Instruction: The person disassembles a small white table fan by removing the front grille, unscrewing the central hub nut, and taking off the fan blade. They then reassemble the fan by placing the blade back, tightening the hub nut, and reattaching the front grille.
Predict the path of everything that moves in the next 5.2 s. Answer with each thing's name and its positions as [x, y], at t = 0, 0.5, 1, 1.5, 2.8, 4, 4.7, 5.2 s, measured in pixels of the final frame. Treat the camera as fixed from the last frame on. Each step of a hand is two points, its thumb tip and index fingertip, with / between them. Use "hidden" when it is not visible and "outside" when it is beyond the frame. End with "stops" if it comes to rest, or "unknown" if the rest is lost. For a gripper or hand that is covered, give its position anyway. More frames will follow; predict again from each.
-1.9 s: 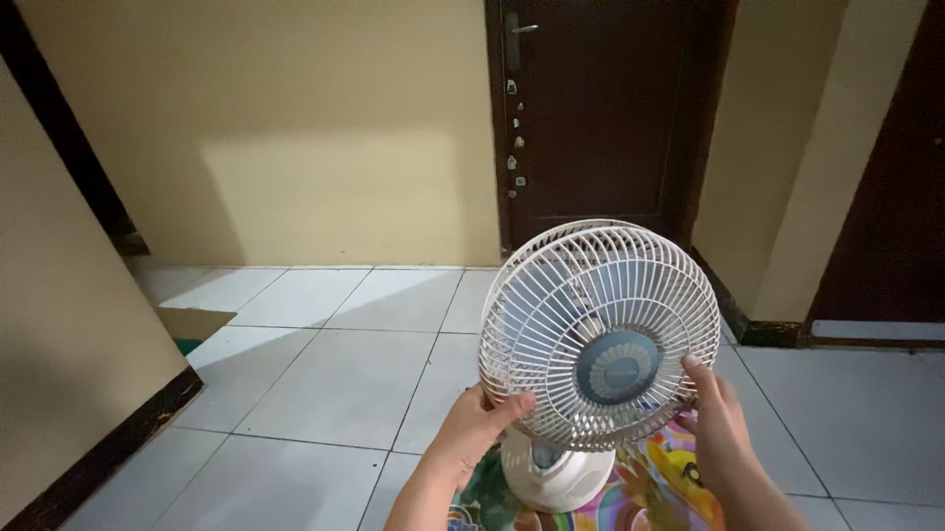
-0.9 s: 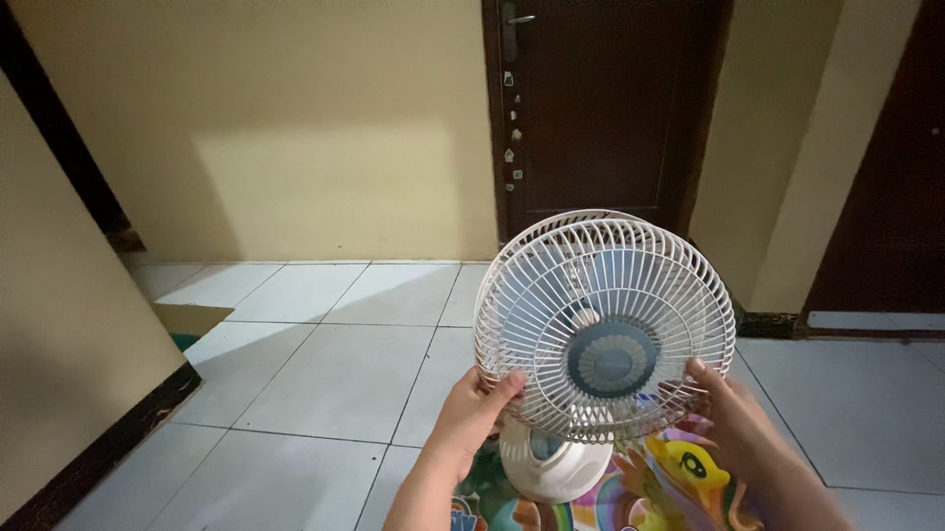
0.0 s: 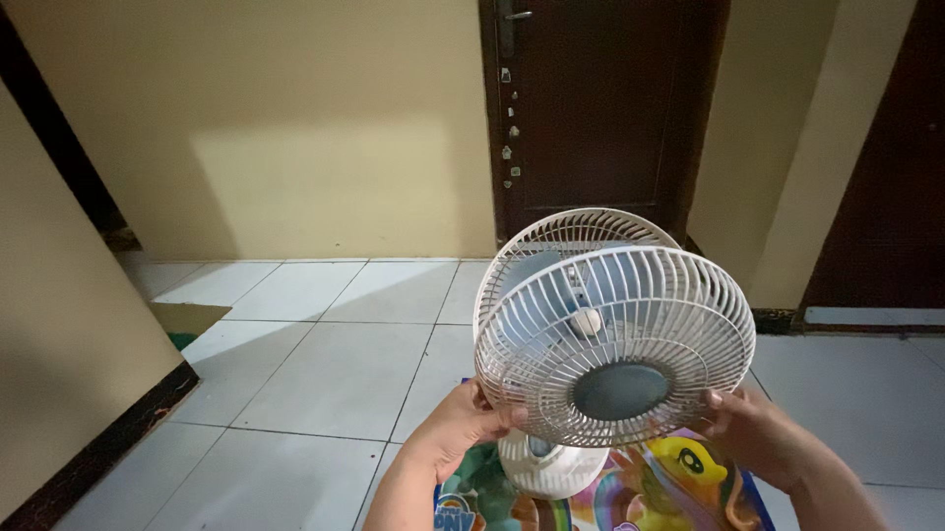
white front fan grille: [617, 363] [627, 379] [627, 366] [623, 336] [706, 401] [667, 422] stops
left hand: [525, 410]/[519, 392] [523, 431]/[523, 391] [525, 401]/[528, 383] [514, 365]/[512, 346] [537, 413]/[547, 338] [525, 379]/[545, 340] stops
right hand: [708, 389]/[699, 384] [724, 423]/[704, 403] [737, 404]/[707, 396] [735, 370]/[710, 371] [830, 324]/[730, 316] [803, 362]/[767, 349] [796, 357]/[752, 336] [785, 359]/[750, 330]

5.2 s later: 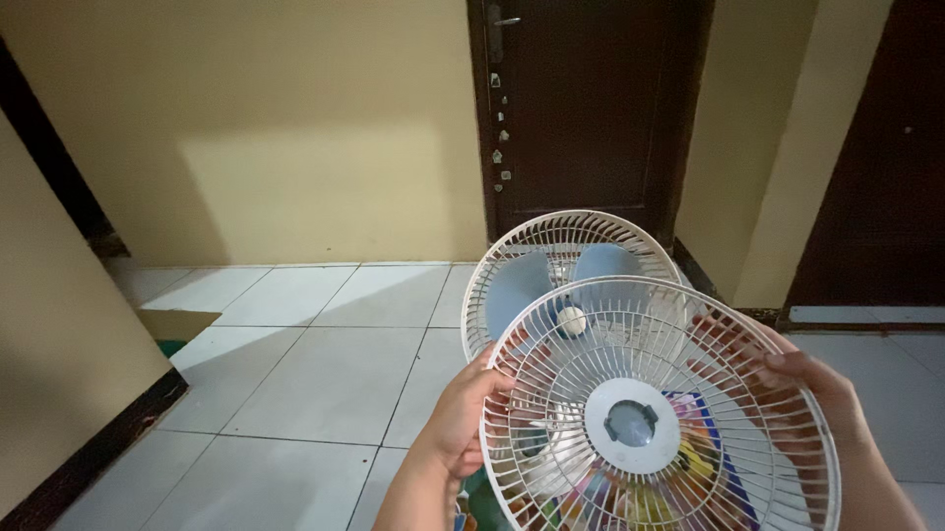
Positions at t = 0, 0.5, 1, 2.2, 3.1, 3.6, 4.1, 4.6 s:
white front fan grille: [645, 420] [636, 421] [643, 429] [666, 393] [730, 479] [751, 502] [691, 494] [677, 508]
left hand: [506, 380]/[528, 342] [500, 381]/[526, 339] [500, 382]/[528, 352] [505, 358]/[547, 369] [611, 462]/[624, 476] outside/[681, 509] outside outside
right hand: [765, 357]/[732, 329] [759, 356]/[724, 328] [793, 305]/[768, 348] [789, 331]/[753, 356] [833, 436]/[787, 453] [816, 431]/[781, 456] [789, 483]/[775, 452] [785, 530]/[760, 493]

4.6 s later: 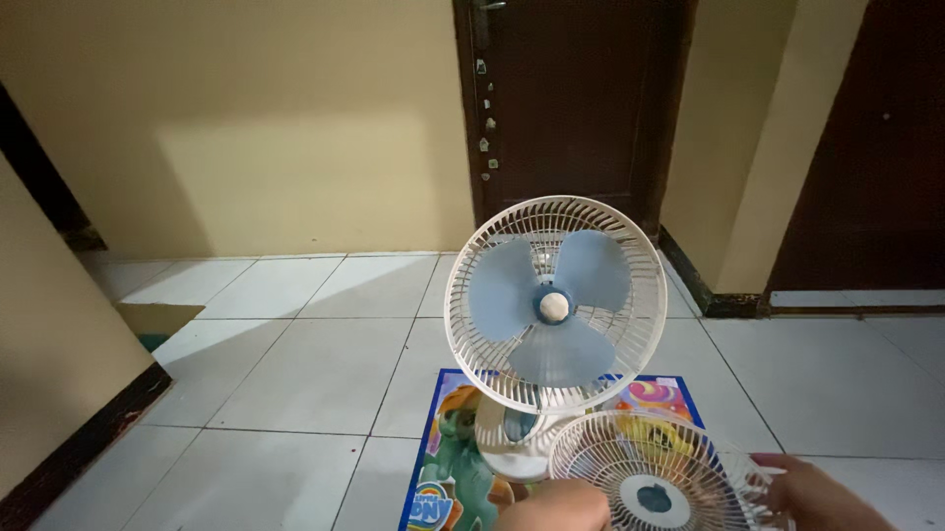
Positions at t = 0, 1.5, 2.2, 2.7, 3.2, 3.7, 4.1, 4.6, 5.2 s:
white front fan grille: [660, 487] [594, 470] stops
left hand: outside [505, 361]/[504, 371] [501, 341]/[485, 328] [499, 332]/[505, 320] stops
right hand: [764, 506]/[741, 471] [722, 405]/[736, 397] [598, 328]/[608, 317] [567, 306]/[587, 303] [544, 317]/[573, 298] [545, 310]/[580, 306] [544, 313]/[580, 309] [544, 318]/[571, 298] [546, 316]/[577, 308]

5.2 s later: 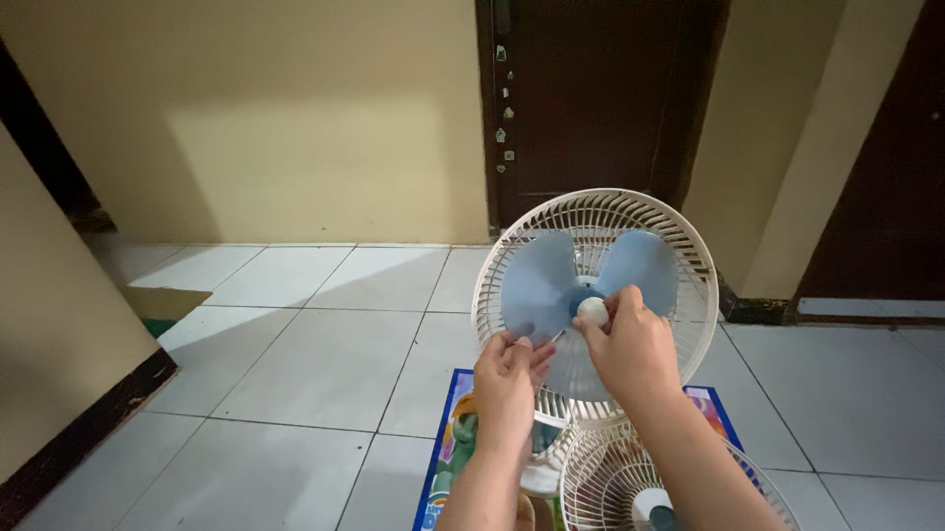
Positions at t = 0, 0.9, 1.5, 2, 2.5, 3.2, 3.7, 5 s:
right hand: [578, 321]/[611, 313] [584, 304]/[613, 331] [576, 315]/[620, 300] [584, 328]/[610, 307] [579, 312]/[615, 325] [581, 313]/[609, 288] [585, 314]/[596, 297] [578, 326]/[586, 299]

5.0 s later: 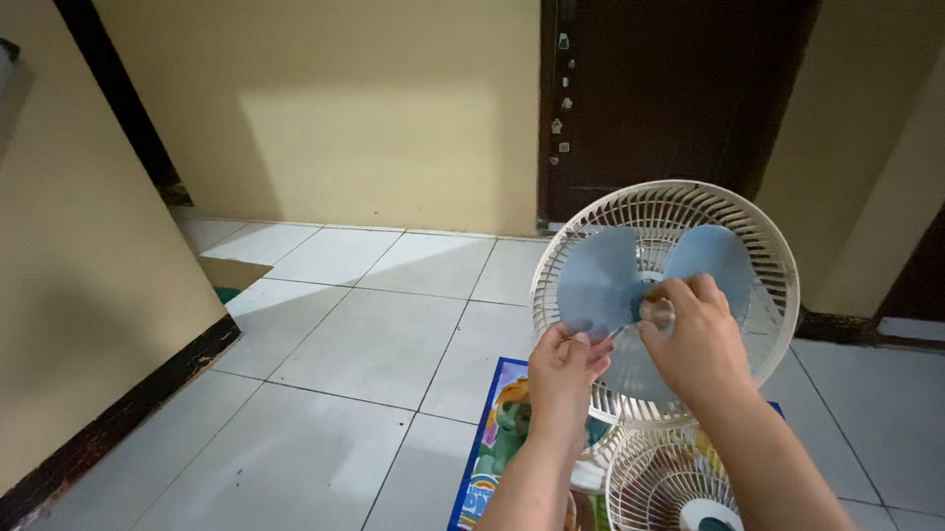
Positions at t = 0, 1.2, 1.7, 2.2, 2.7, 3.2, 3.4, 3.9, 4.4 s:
right hand: [642, 324]/[653, 297] [656, 314]/[680, 294] [650, 311]/[674, 301] [660, 305]/[682, 320] [647, 315]/[657, 290] [656, 312]/[680, 320] [657, 303]/[678, 322] [651, 305]/[671, 287] [652, 317]/[669, 306]

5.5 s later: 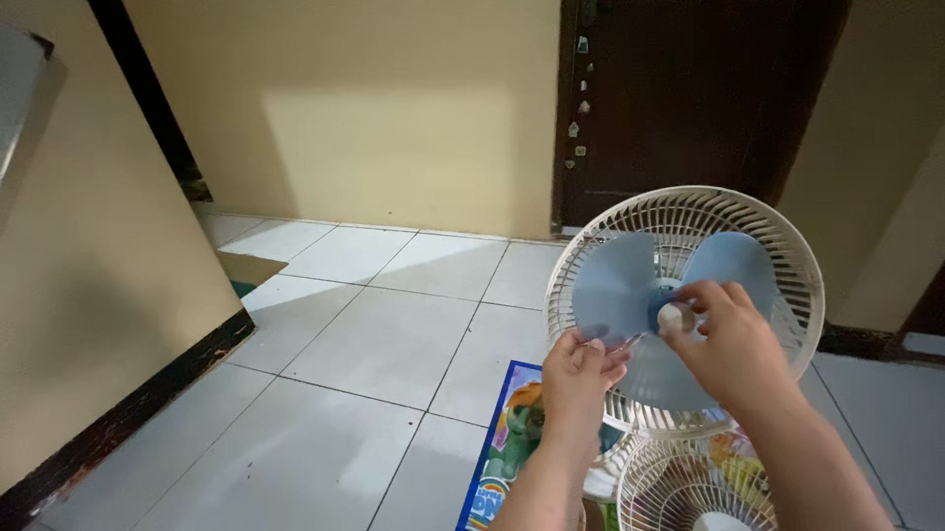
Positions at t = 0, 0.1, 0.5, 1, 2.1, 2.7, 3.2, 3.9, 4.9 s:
right hand: [664, 321]/[681, 298] [666, 334]/[680, 302] [660, 323]/[697, 327] [676, 316]/[697, 340] [663, 320]/[692, 343] [662, 335]/[676, 291] [657, 317]/[699, 333] [667, 307]/[705, 298] [663, 316]/[694, 345]

